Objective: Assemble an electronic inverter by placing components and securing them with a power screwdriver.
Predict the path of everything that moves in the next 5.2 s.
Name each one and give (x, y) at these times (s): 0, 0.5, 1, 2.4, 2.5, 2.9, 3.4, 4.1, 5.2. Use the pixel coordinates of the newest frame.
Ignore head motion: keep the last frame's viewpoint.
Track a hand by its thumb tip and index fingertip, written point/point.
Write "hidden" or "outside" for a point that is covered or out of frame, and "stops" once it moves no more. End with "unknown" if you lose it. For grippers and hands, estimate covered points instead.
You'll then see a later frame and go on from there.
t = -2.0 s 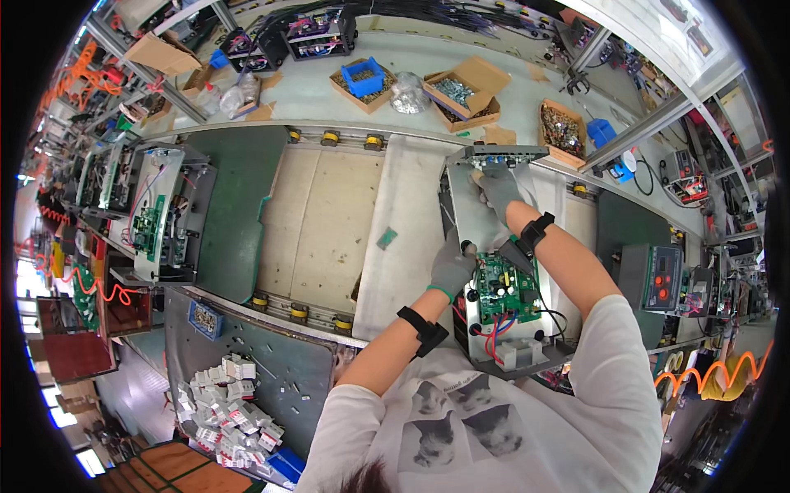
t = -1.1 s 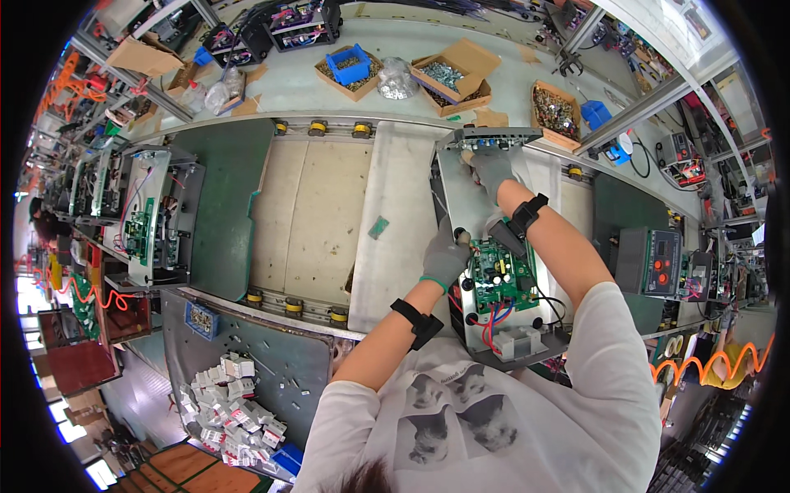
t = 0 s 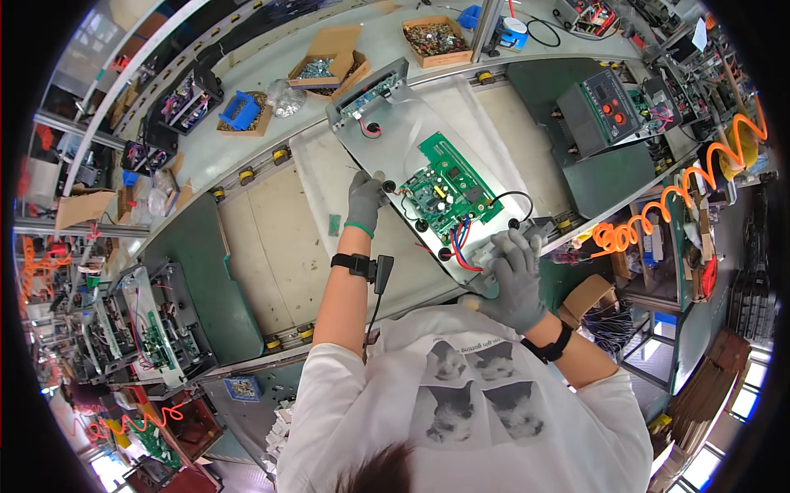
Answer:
open metal inverter chassis: (434, 185) (437, 202) (411, 205) (463, 215) (486, 208) (492, 205) (490, 212) (453, 197) (438, 205)
cardboard tray of brass screws: hidden hidden hidden hidden hidden (383, 248) (349, 259) (313, 254) (303, 270)
white-covered conveyor pallet: (413, 191) (413, 191) (413, 191) (423, 184) (439, 175) (433, 181) stops
left hand: (382, 173)/(379, 178) (390, 225)/(396, 221) (368, 198)/(366, 181) (387, 279)/(377, 283) (401, 265)/(387, 270) (379, 270)/(371, 261) (348, 278)/(330, 264) (326, 263)/(330, 255) (308, 267)/(313, 264)
right hand: (472, 291)/(490, 265) (551, 227)/(564, 190) (499, 139)/(502, 150) (555, 183)/(556, 160) (572, 176)/(574, 156) (579, 169)/(581, 151) (577, 174)/(579, 158) (532, 173)/(532, 157) (547, 272)/(547, 267)

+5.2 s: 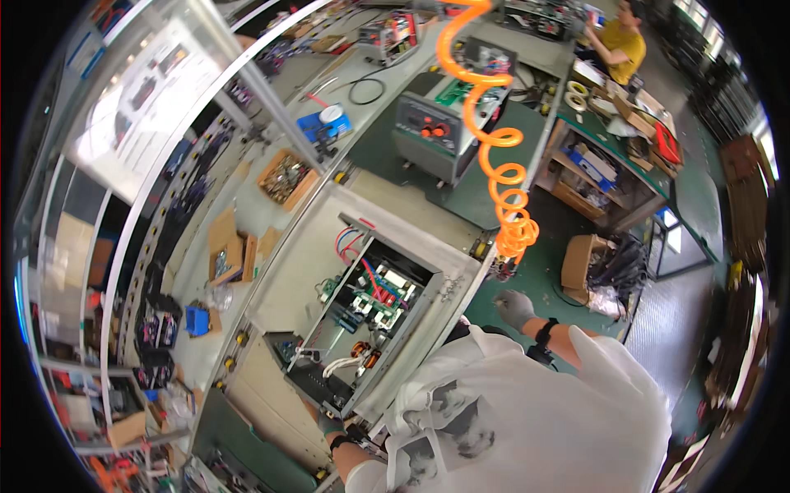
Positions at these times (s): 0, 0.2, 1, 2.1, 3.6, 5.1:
red power screwdriver with orange coiled hose: (504, 267) (504, 267) hidden (350, 309) (359, 301) (417, 279)
left hand: (317, 406)/(321, 401) (334, 407)/(331, 404) (337, 419)/(340, 411) (355, 351)/(365, 345) (338, 360)/(346, 355) (384, 353)/(375, 349)
right hand: (499, 304)/(498, 299) (510, 294)/(517, 271) (450, 218)/(432, 206) (334, 283)/(323, 284) (383, 263)/(375, 241) (408, 271)/(397, 265)

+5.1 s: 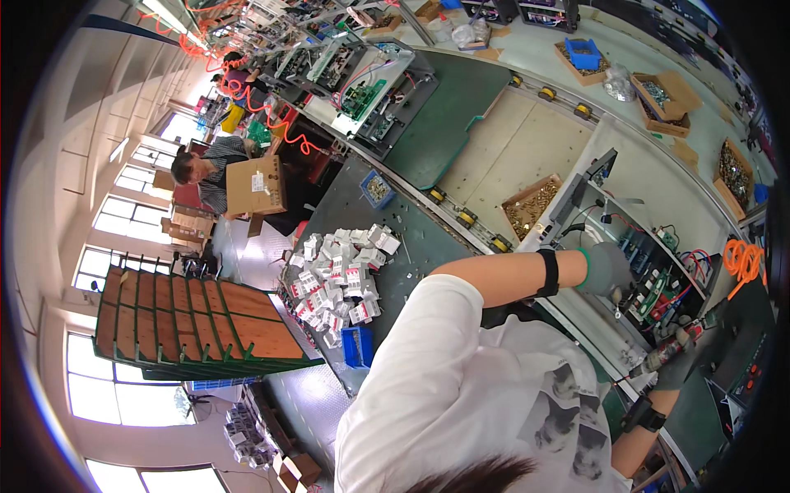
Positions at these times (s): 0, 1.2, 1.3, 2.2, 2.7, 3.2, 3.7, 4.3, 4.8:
red power screwdriver with orange coiled hose: (676, 345) (672, 340) (672, 340) (673, 340) (690, 319) (672, 308) (659, 283) (654, 287) (658, 290)
left hand: (612, 298)/(613, 285) (604, 283)/(606, 282) (606, 284)/(607, 282) (613, 283)/(611, 278) (610, 281)/(608, 279) (607, 288)/(607, 282) (611, 294)/(621, 283) (608, 297)/(614, 286) (611, 303)/(617, 282)
right hand: (680, 333)/(682, 318) (672, 332)/(675, 321) (673, 333)/(675, 321) (672, 333)/(676, 318) (679, 308)/(696, 296) (652, 293)/(667, 286) (637, 280)/(650, 266) stops

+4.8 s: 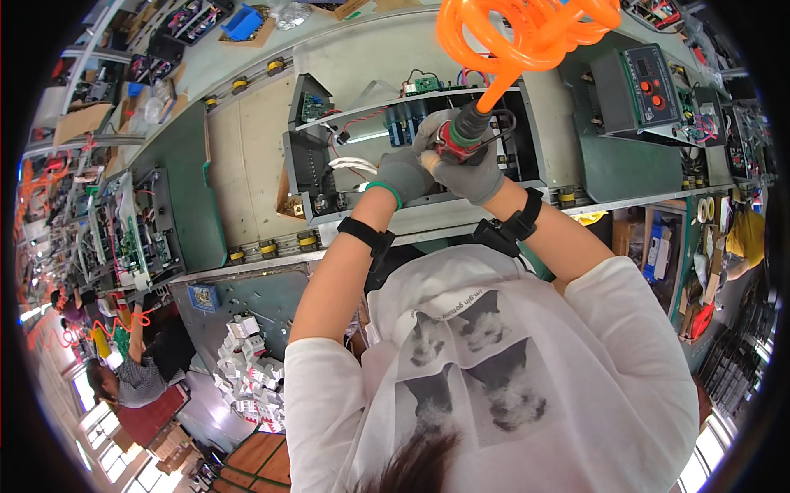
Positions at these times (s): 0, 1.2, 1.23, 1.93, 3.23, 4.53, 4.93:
red power screwdriver with orange coiled hose: (457, 139) (518, 132) (519, 132) (512, 137) (548, 119) (550, 120) (541, 122)
left hand: (439, 184)/(427, 161) (414, 152)/(403, 154) (414, 150)/(404, 152) (399, 152)/(394, 147) (421, 148)/(437, 162) (431, 141)/(450, 157) (428, 146)/(447, 152)
right hand: (423, 160)/(423, 138) (510, 152)/(530, 132) (512, 152)/(530, 132) (518, 154)/(530, 140) (569, 101)/(558, 81) (579, 98)/(569, 81) (573, 97)/(565, 80)

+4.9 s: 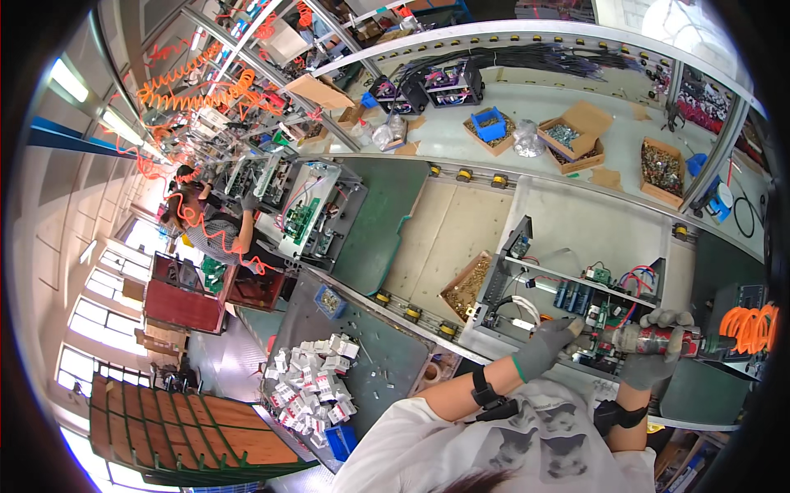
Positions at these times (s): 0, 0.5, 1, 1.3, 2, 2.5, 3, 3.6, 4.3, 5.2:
red power screwdriver with orange coiled hose: (652, 340) (653, 345) (666, 344) (669, 356) (668, 376) (671, 370) (668, 368) (659, 375) (651, 369) (655, 364)
left hand: (580, 321)/(588, 330) (579, 325)/(586, 334) (543, 296)/(530, 287) (527, 293)/(510, 281) (518, 307)/(506, 302) (509, 315)/(504, 308) (529, 332)/(543, 318) (548, 331)/(561, 332) (553, 338)/(554, 339) (566, 320)/(563, 320)
right hand: (677, 330)/(678, 316) (676, 336)/(679, 319) (686, 334)/(686, 321) (692, 342)/(691, 335) (690, 362)/(690, 356) (693, 355)/(688, 350) (687, 353)/(684, 348) (679, 355)/(675, 354) (669, 347)/(667, 345) (668, 342)/(665, 341)

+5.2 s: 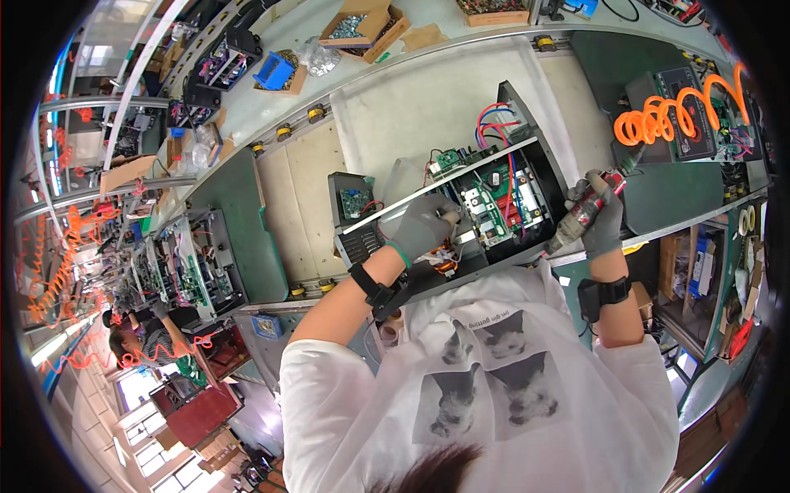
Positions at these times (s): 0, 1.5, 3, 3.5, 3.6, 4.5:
red power screwdriver with orange coiled hose: (590, 207) (587, 209) (559, 161) (517, 156) (516, 161) (458, 169)
left hand: (453, 214)/(452, 214) (461, 218)/(447, 212) (462, 223)/(454, 220) (461, 219)/(457, 219) (461, 219)/(456, 217) (461, 202)/(453, 192)
right hand: (593, 177)/(589, 176) (592, 178)/(587, 176) (544, 154)/(547, 137) (481, 167)/(490, 149) (478, 174)/(486, 156) (440, 198)/(432, 169)

